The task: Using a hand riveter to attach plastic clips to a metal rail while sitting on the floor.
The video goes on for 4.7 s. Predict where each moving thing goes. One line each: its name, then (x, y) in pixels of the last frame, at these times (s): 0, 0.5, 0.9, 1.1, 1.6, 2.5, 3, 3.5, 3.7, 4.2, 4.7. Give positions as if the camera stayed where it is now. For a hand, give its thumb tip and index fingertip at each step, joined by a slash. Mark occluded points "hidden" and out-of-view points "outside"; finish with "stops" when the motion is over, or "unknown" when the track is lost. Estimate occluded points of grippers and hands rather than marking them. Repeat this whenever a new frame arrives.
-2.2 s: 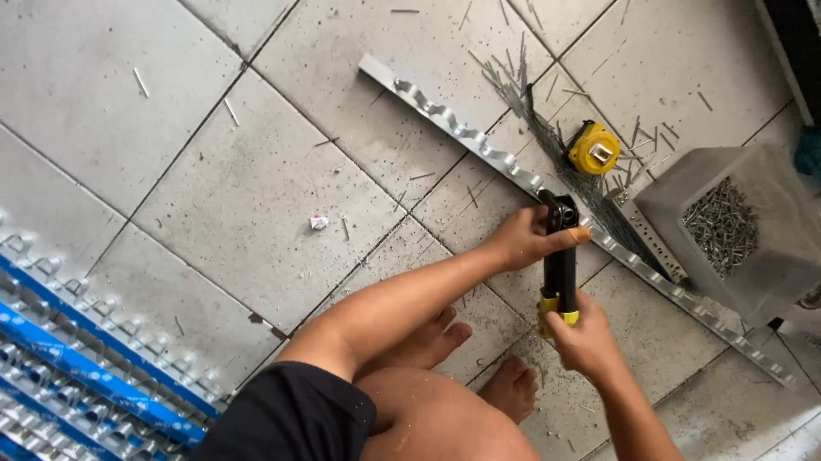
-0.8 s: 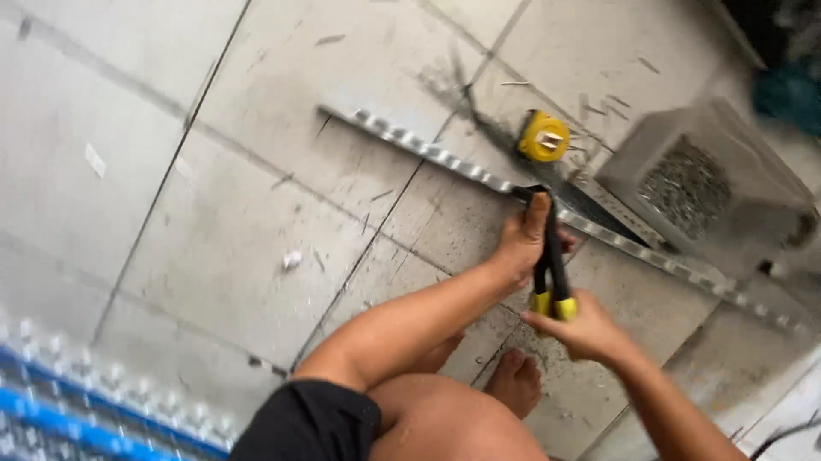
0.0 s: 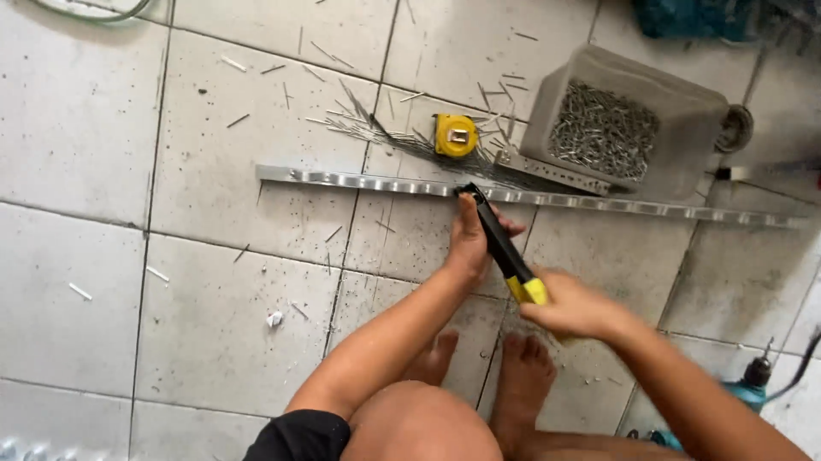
black hand riveter with yellow grips: (500, 247) (503, 252) (458, 246) (456, 284) (490, 294) (485, 254) (478, 237) (477, 229) (480, 228) (483, 241) (487, 255)
metal rail with wavy clips: (526, 197) (540, 217) (542, 208) (542, 208) (542, 208) (494, 207) (494, 200) (496, 202) (497, 200) (521, 206) (536, 216)
left hand: (458, 192)/(495, 215) (496, 202)/(511, 229) (465, 262)/(451, 228) (467, 317)/(455, 283) (474, 320)/(472, 285) (484, 207)/(478, 230) (459, 195)/(479, 216) (453, 181)/(475, 202) (448, 181)/(475, 205) (455, 193)/(483, 216) (453, 204)/(481, 224)
right hand: (516, 315)/(528, 300) (512, 311)/(522, 308) (576, 204)/(570, 204) (553, 140)/(554, 128) (506, 224)/(506, 221) (488, 320)/(489, 292) (496, 305)/(502, 284) (493, 289)/(508, 278) (487, 292)/(502, 283) (494, 307)/(504, 287) (503, 317)/(519, 297)

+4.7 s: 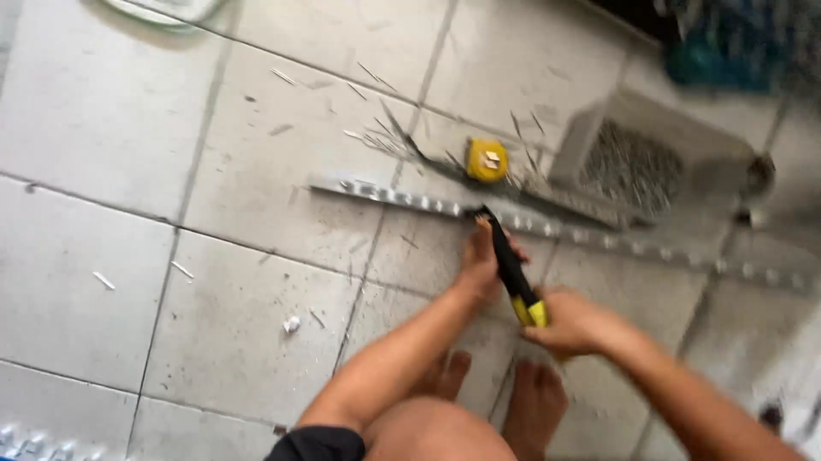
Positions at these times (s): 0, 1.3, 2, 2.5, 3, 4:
black hand riveter with yellow grips: (509, 269) (483, 306) (518, 325) (502, 267) (478, 260) (512, 254)
metal rail with wavy clips: (562, 232) (535, 230) (535, 230) (535, 230) (538, 234) (560, 227)
left hand: (477, 216)/(505, 237) (488, 344)/(475, 299) (496, 350)/(498, 312) (497, 213)/(495, 238) (461, 216)/(481, 233) (490, 205)/(512, 235)
right hand: (523, 333)/(540, 314) (581, 137)/(578, 120) (543, 257)/(540, 257) (501, 344)/(489, 291) (499, 322)/(493, 297) (511, 306)/(525, 306)

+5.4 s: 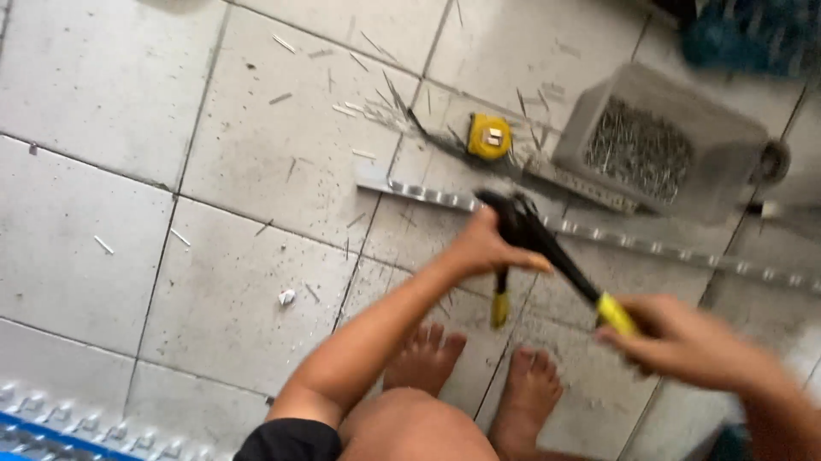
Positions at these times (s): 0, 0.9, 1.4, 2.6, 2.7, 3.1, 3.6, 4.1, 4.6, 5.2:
black hand riveter with yellow grips: (539, 250) (504, 282) (521, 281) (510, 242) (502, 246) (512, 235) (505, 237) (504, 243) (511, 249) (542, 252)
metal rail with wavy clips: (605, 238) (605, 238) (605, 238) (605, 238) (605, 238) (579, 230) (578, 223) (602, 223) (612, 226) (646, 239)
left hand: (543, 267)/(532, 236) (493, 299)/(488, 268) (514, 284)/(510, 265) (514, 208)/(511, 219) (499, 207)/(496, 224) (493, 186)/(500, 207) (482, 188)/(504, 212) (468, 194)/(501, 217) (473, 196)/(507, 216) (531, 208)/(547, 227)
right hand: (601, 340)/(610, 351) (597, 130)/(600, 112) (623, 140)/(618, 143) (515, 328)/(500, 287) (512, 313)/(515, 302) (538, 297)/(534, 289) (512, 294)/(528, 290) (521, 303)/(532, 288) (524, 323)/(542, 272) (539, 306)/(552, 296)

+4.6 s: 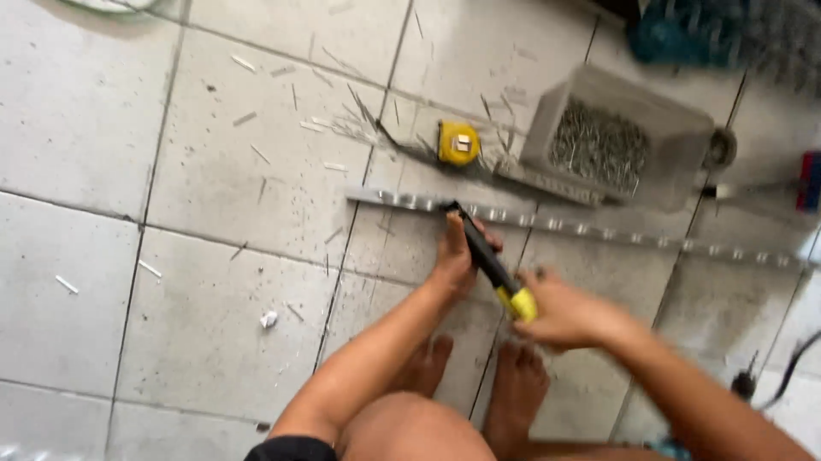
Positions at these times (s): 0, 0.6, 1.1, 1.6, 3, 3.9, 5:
black hand riveter with yellow grips: (489, 261) (518, 261) (467, 294) (497, 301) (477, 252) (495, 237) (475, 245)
metal rail with wavy clips: (580, 229) (612, 240) (591, 227) (591, 227) (560, 227) (570, 230) (562, 233)
left hand: (446, 214)/(481, 229) (503, 221)/(520, 237) (473, 320)/(466, 296) (492, 331)/(473, 289) (463, 221)/(475, 225) (472, 185)/(491, 213) (453, 194)/(466, 219)
right hand: (509, 333)/(520, 280) (521, 314)/(533, 302) (568, 157)/(555, 142) (585, 143)/(580, 140) (496, 309)/(501, 294) (500, 287)/(514, 282) (467, 290)/(482, 277)

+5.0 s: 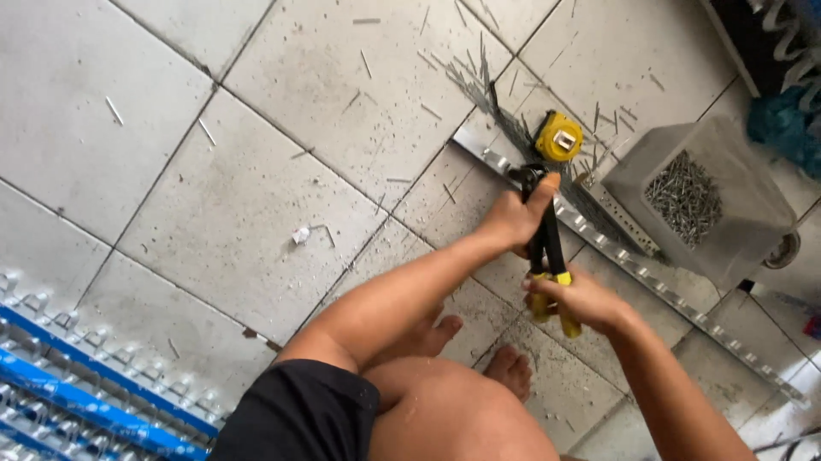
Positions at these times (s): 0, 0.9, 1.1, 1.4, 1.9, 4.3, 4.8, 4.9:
metal rail with wavy clips: (635, 269) (650, 263) (659, 257) (671, 260) (706, 304) hidden hidden hidden
left hand: (561, 185)/(545, 214) (539, 180)/(557, 214) (541, 178)/(559, 216) (526, 182)/(548, 214) (557, 195)/(566, 233) (473, 119)/(495, 87) outside outside
right hand: (517, 282)/(529, 275) (529, 301)/(556, 293) (530, 305)/(549, 297) (538, 313)/(561, 273) (527, 304)/(536, 306) unknown

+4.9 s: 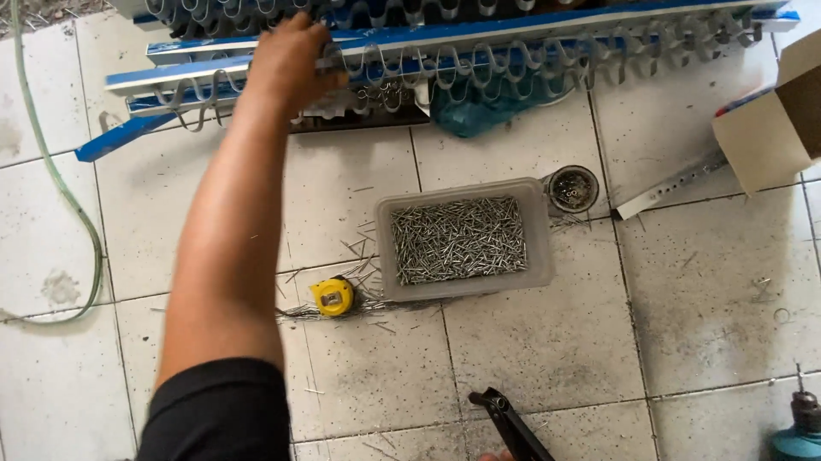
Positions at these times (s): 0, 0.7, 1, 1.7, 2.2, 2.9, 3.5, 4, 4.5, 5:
black hand riveter with yellow grips: hidden (521, 415) (505, 416) (496, 372) (476, 371) stops
metal rail with wavy clips: (449, 54) (401, 325) (367, 343) (307, 355) stops
left hand: (334, 78)/(324, 40) (237, 399)/(236, 371) (231, 382)/(229, 370) (377, 393)/(371, 402) (384, 434)/(344, 437) (373, 444)/(349, 449) (391, 460)/(365, 458) outside (381, 449)/outside outside

